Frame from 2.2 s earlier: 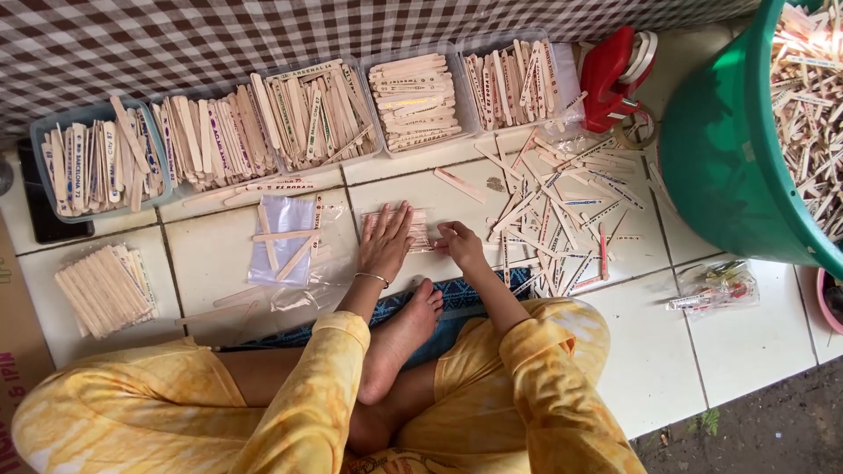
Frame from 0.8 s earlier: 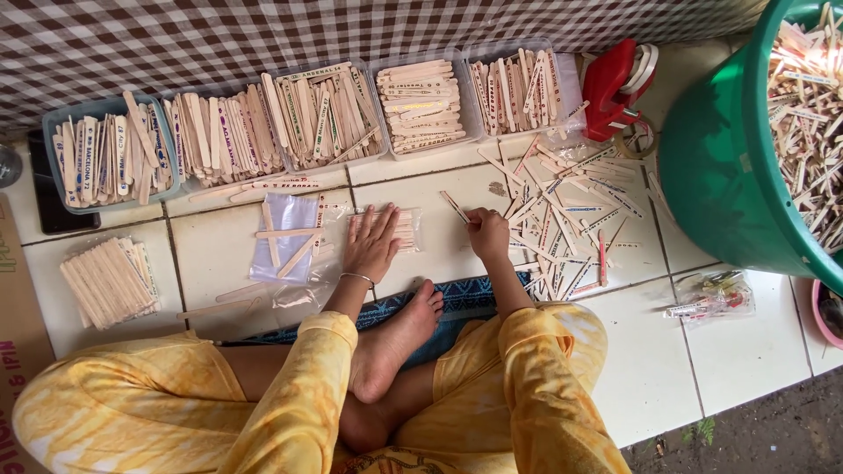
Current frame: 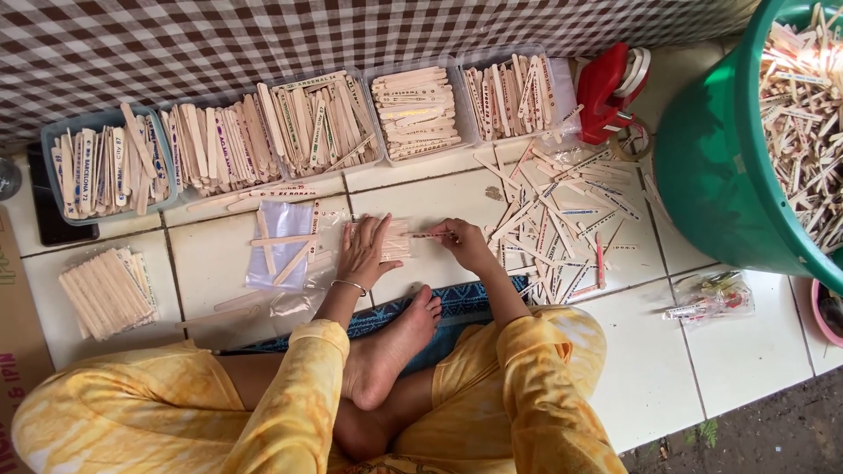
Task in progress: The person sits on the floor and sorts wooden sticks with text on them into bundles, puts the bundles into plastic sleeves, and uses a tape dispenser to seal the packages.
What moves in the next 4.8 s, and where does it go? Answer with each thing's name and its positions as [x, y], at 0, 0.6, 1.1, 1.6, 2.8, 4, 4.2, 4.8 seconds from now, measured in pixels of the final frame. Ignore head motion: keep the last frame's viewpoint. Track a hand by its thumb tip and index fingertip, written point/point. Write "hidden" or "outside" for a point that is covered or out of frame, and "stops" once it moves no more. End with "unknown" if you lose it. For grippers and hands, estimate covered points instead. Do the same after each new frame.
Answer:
wooden stick with shiny green text: hidden hidden hidden hidden hidden [346, 296] [365, 272] [289, 220]
wooden stick with shiny blue text: [283, 240] [283, 240] [283, 240] [283, 240] [283, 240] [281, 226] [276, 229] [272, 215]
wooden stick with dark green text: [266, 242] [266, 242] [266, 242] [266, 242] [261, 238] [254, 228] [258, 227] [281, 234]
left hand: [402, 266]/[388, 216] [407, 276]/[403, 230] [408, 264]/[400, 230] [339, 289]/[354, 262] [284, 265]/[287, 260] [268, 254]/[264, 239] [266, 257]/[265, 244] [283, 244]/[275, 228]
right hand: [436, 239]/[431, 232] [437, 234]/[439, 229] [459, 221]/[466, 207] [376, 293]/[364, 262] [406, 313]/[397, 300] [381, 298]/[367, 290] [393, 288]/[384, 273] [314, 246]/[310, 215]

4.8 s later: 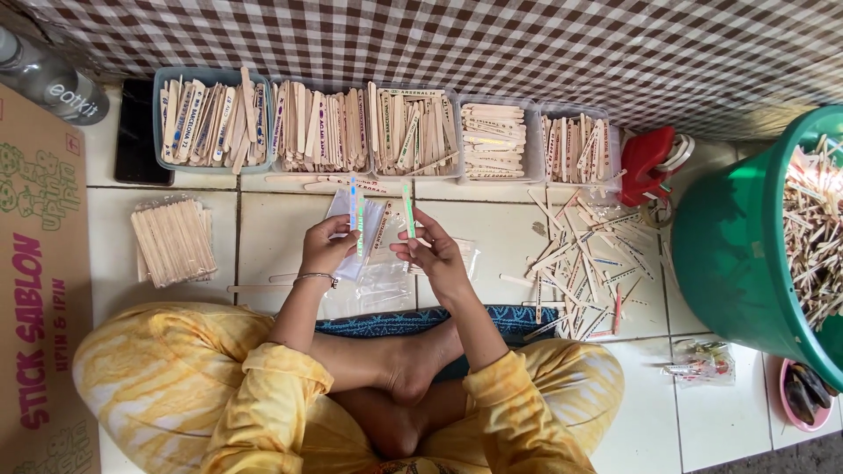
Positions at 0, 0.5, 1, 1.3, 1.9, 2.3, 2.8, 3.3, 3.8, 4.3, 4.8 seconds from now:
stack of wrapped stick packs: [174, 241] [174, 241] [174, 241] [174, 241] [174, 241] [200, 215] [197, 218] [223, 247] [243, 274] [252, 279] [235, 252]
wooden stick with shiny green text: [408, 213] [403, 223] [404, 253] [444, 258] [547, 252] [465, 250] [391, 239] [368, 230] [369, 224] stops
wooden stick with shiny blue text: [353, 204] [359, 214] [367, 231] [371, 233] [364, 233] [364, 233] [364, 233] hidden hidden hidden hidden
wooden stick with dark green text: [361, 224] [364, 232] [384, 248] [428, 255] [524, 242] [443, 245] [367, 237] [353, 233] stops
left hand: [358, 233]/[352, 218] [359, 238]/[355, 221] [387, 252]/[379, 243] [395, 257]/[370, 240] [306, 217]/[240, 189] [225, 248]/[166, 183] [206, 251]/[165, 172] [246, 274]/[211, 202] [239, 291]/[267, 241] [249, 310]/[275, 248] [235, 275]/[248, 214]
right hand: [411, 241]/[410, 213] [406, 244]/[400, 232] [401, 271]/[405, 267] [438, 267]/[440, 263] [538, 265]/[540, 262] [463, 265]/[463, 259] [387, 257]/[386, 246] [361, 259]/[356, 235] [265, 292]/[271, 227] [271, 289]/[278, 231] [353, 190]/[351, 168]

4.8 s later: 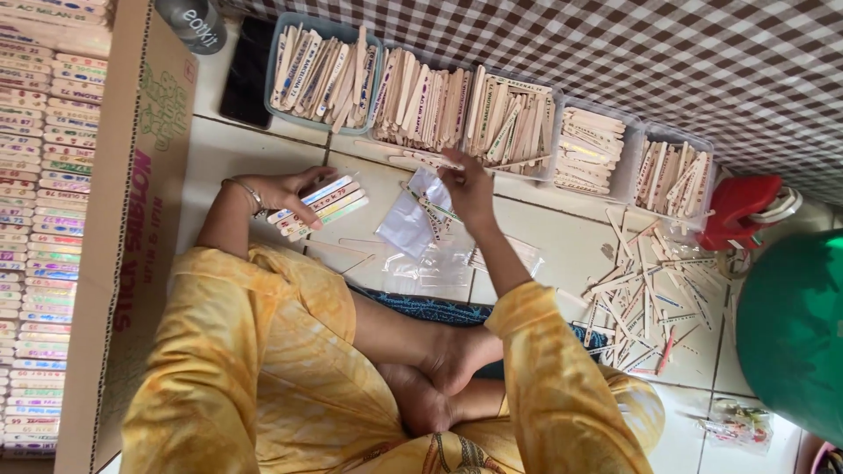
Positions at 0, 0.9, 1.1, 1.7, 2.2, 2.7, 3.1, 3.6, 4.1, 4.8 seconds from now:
clear plastic sleeve of sticks: [514, 258] [514, 258] [514, 258] [514, 258] [510, 253] [500, 240] [511, 248] [505, 242] [496, 247] [498, 253]
stack of wrapped stick packs: [317, 207] [284, 153] [282, 152] [269, 170] stops
pale wooden stick: hidden hidden hidden [544, 221] [544, 213] [555, 219] [545, 243] [590, 239] [614, 228] [614, 228]
wooden stick with purple text: hidden hidden hidden hidden hidden [558, 213] [557, 221] [557, 221] [546, 225] [532, 240]
left hand: [320, 229]/[337, 172] [304, 191]/[263, 114] [295, 182]/[256, 109] [464, 250]/[486, 226] [495, 277]/[520, 246] [485, 262]/[504, 229] [531, 220]/[529, 216] [507, 263]/[510, 222] [488, 273]/[503, 233] [525, 236]/[520, 229]
right hand: [441, 171]/[445, 149] [440, 133]/[441, 122] [449, 137]/[454, 125] [557, 248]/[563, 232] [553, 237]/[552, 234] [567, 240]/[562, 240] [574, 263]/[576, 257] [601, 267]/[617, 259] [553, 254]/[552, 246] [546, 263]/[544, 258]

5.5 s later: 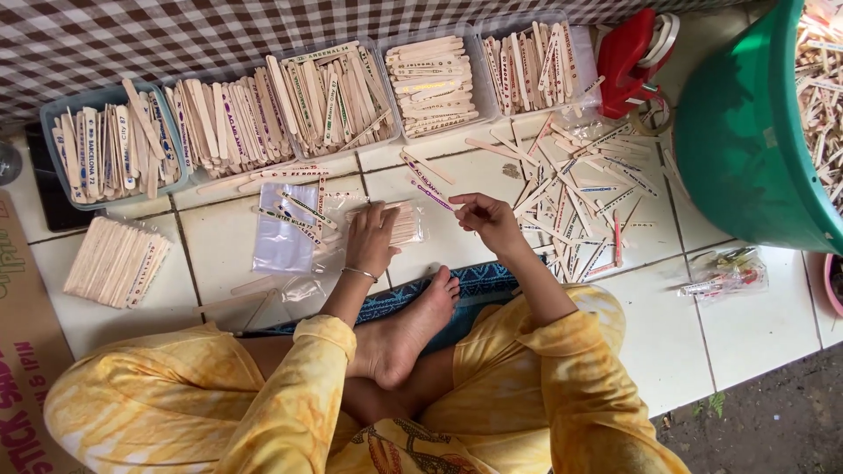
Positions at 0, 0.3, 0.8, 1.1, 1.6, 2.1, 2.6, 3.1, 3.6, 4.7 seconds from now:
wooden stick with purple text: [433, 195] [455, 211] [433, 225] [419, 227] hidden hidden hidden hidden hidden hidden
wooden stick with pink text: [420, 175] [420, 175] [420, 175] [420, 175] [420, 175] [422, 176] [444, 199] [432, 225] hidden hidden
left hand: [396, 251]/[396, 210] [398, 240]/[396, 204] [400, 238]/[397, 201] [414, 242]/[406, 201] [417, 247]/[399, 200] [417, 248]/[397, 201] [416, 248]/[397, 201] [418, 252]/[399, 204] [419, 262]/[412, 214] [420, 251]/[414, 215]
right hand: [457, 215]/[452, 202] [479, 217]/[474, 212] [452, 223]/[444, 224] [430, 225]/[422, 213] [445, 196]/[442, 191] [435, 196]/[431, 188] [463, 211]/[457, 203] [444, 235]/[439, 224] [457, 218]/[462, 214] [426, 236]/[433, 201]

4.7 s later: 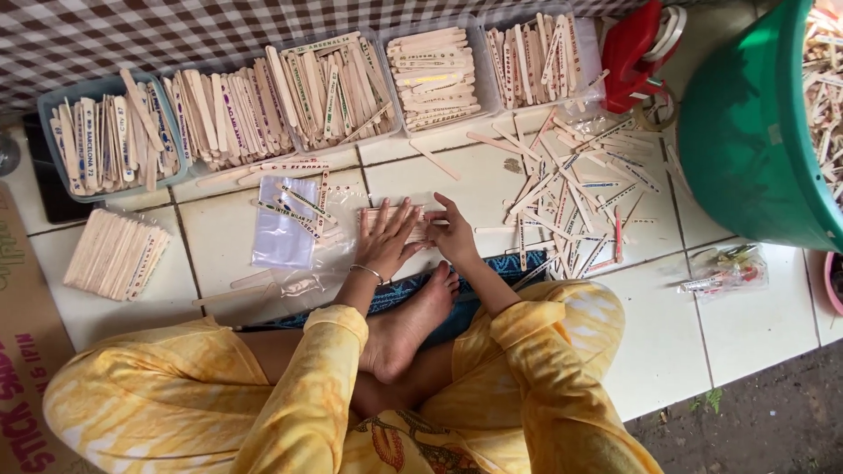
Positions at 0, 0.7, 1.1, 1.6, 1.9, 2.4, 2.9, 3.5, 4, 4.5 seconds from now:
wooden stick with red text: [435, 159] [435, 159] [435, 159] [435, 159] [435, 159] [428, 162] [404, 169] stops
wooden stick with reddish print: hidden hidden hidden hidden hidden hidden hidden [522, 181] [465, 218] [445, 231]
left hand: [422, 245]/[417, 209] [423, 250]/[419, 207] [410, 226]/[411, 222] [416, 234]/[413, 204] stops
right hand: [429, 231]/[436, 195] [418, 226]/[433, 200] [447, 224]/[438, 198] [437, 220]/[437, 199] [435, 221]/[438, 194] [452, 183]/[448, 177] [536, 205]/[525, 198] [529, 189]/[522, 185] [462, 219]/[460, 212] [446, 231]/[444, 227]

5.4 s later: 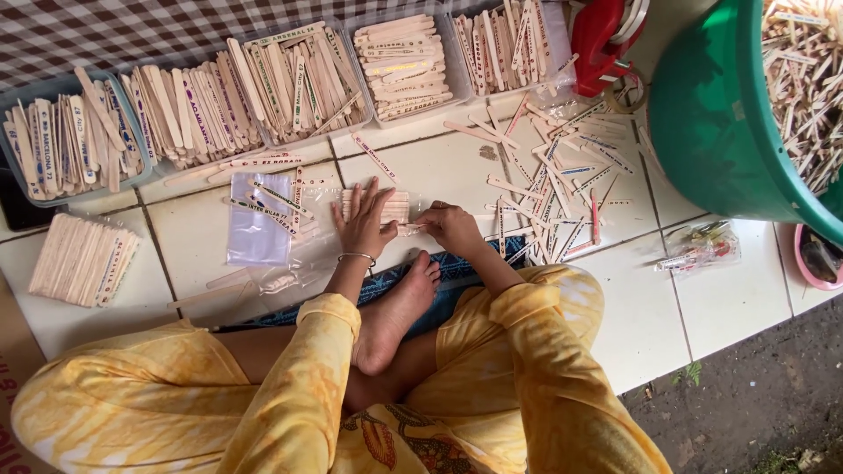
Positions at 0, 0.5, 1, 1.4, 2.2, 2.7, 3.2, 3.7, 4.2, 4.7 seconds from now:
clear plastic sleeve of sticks: [377, 211] [378, 209] [379, 209] [379, 206] [379, 208] [395, 210] [388, 237] [405, 243] [411, 242] [412, 230]
wooden stick with reddish print: [412, 228] [408, 224] [410, 227] [411, 222] [429, 218] [414, 211] [401, 232] [412, 241] [420, 240] [418, 218]
left hand: [394, 225]/[392, 191] [393, 224]/[392, 189] [395, 224]/[393, 190] [394, 223]/[393, 187] [392, 215]/[394, 187] [399, 218]/[404, 191] [407, 243]/[406, 238] [407, 249]/[408, 233] [415, 235]/[416, 234] [399, 223]/[386, 207]
right hand: [422, 227]/[417, 225] [421, 220]/[417, 220] [423, 229]/[416, 224] [421, 222]/[413, 219] [452, 219]/[453, 218] [417, 215]/[418, 209] [396, 233]/[398, 233] [418, 247]/[416, 214] [425, 241]/[432, 238] [427, 229]/[441, 213]

